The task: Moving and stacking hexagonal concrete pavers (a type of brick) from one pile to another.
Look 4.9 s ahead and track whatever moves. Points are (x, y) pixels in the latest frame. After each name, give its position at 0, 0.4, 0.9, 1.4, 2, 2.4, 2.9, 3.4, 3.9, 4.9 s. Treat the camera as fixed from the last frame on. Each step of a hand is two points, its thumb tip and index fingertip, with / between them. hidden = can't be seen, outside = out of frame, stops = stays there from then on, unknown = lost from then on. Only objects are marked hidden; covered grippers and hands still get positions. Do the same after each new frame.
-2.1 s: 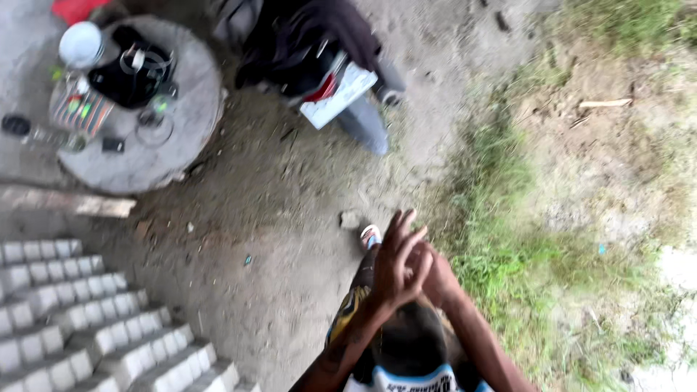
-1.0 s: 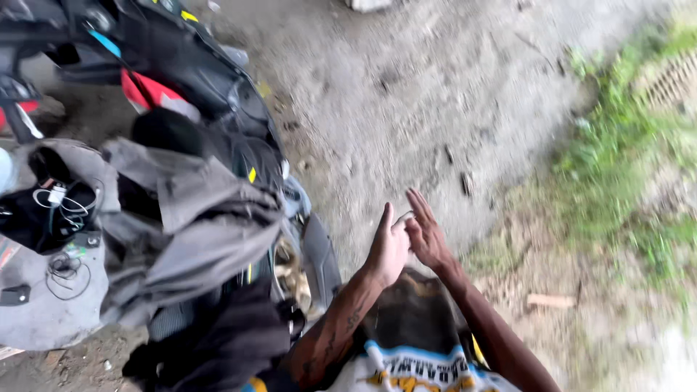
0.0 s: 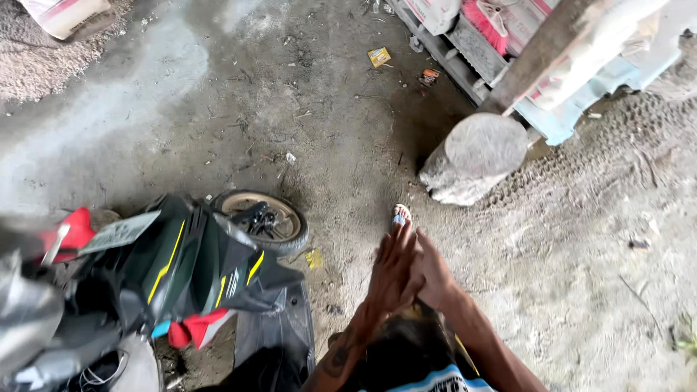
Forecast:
left hand: (425, 276)/(418, 233) (353, 68)/(359, 76) outside outside outside outside outside outside outside outside
right hand: (418, 231)/(385, 246) (389, 5)/(370, 36) outside outside outside outside outside outside outside outside

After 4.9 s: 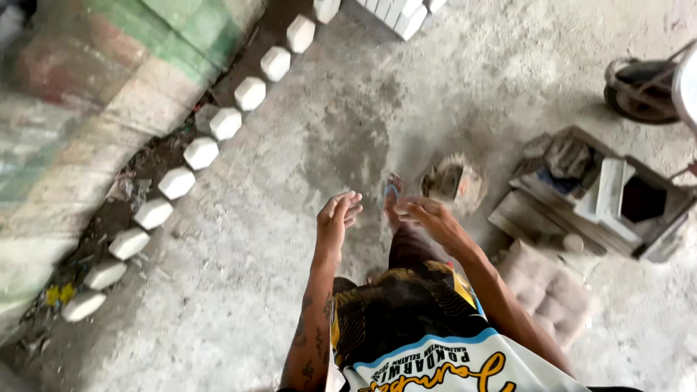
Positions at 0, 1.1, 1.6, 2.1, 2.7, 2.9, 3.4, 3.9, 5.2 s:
gray hexagonal concrete paver: hidden outside outside outside outside outside (372, 46) (374, 237) outside
left hand: (347, 197)/(353, 193) outside outside outside outside outside (402, 100)/(390, 86) (410, 253)/(412, 241) outside
right hand: (404, 204)/(398, 202) outside outside outside outside outside (314, 58)/(325, 84) (326, 267)/(341, 267) outside

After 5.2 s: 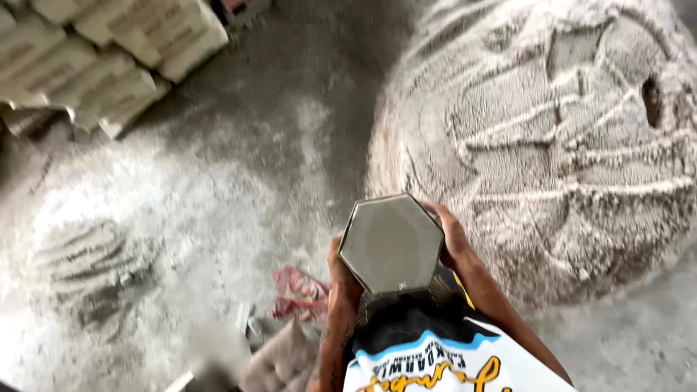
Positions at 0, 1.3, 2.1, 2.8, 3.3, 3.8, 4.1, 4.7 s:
gray hexagonal concrete paver: (391, 244) outside outside outside outside outside outside outside
left hand: (348, 231)/(357, 239) outside outside outside outside outside outside outside
right hand: (427, 201)/(414, 202) outside outside outside outside outside outside outside

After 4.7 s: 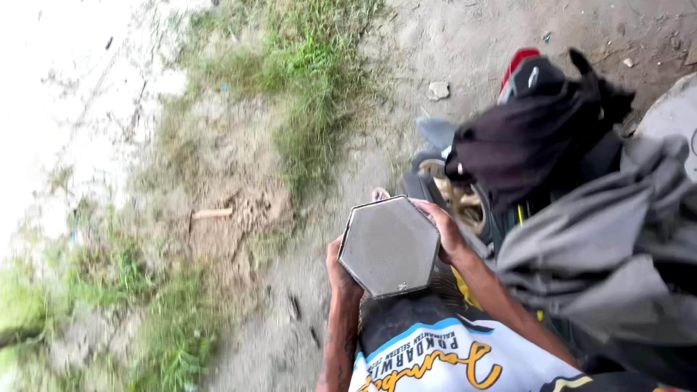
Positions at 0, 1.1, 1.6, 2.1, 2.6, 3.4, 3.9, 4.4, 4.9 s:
gray hexagonal concrete paver: (389, 247) outside outside outside outside outside outside stops
left hand: (348, 238)/(354, 243) outside outside outside outside outside outside outside outside
right hand: (416, 200)/(401, 196) outside outside outside outside outside outside outside outside

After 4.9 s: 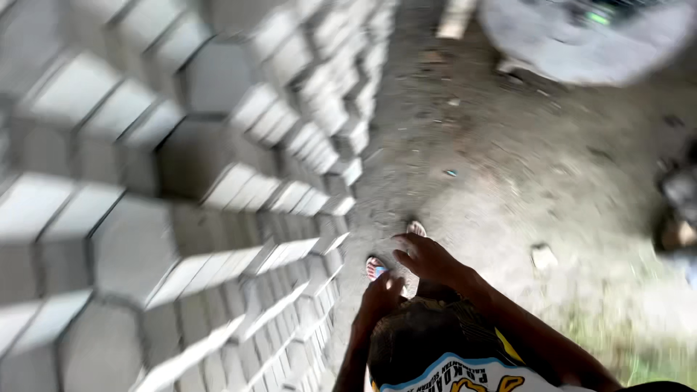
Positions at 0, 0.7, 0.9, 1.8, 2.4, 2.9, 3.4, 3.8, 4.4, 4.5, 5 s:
left hand: (406, 279)/(396, 271) outside outside outside outside outside outside outside outside outside outside
right hand: (393, 254)/(391, 239) outside outside outside outside outside outside outside outside outside outside

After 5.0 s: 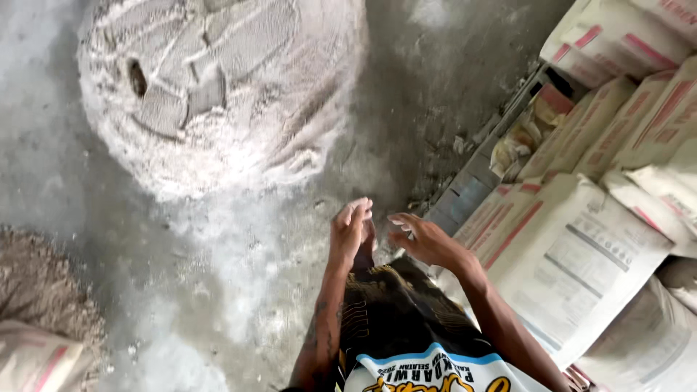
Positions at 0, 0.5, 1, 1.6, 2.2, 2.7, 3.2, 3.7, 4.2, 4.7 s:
left hand: (363, 204)/(368, 199) (411, 17)/(413, 25) outside outside outside outside outside outside outside outside
right hand: (391, 234)/(389, 217) (437, 14)/(435, 23) outside outside outside outside outside outside outside outside

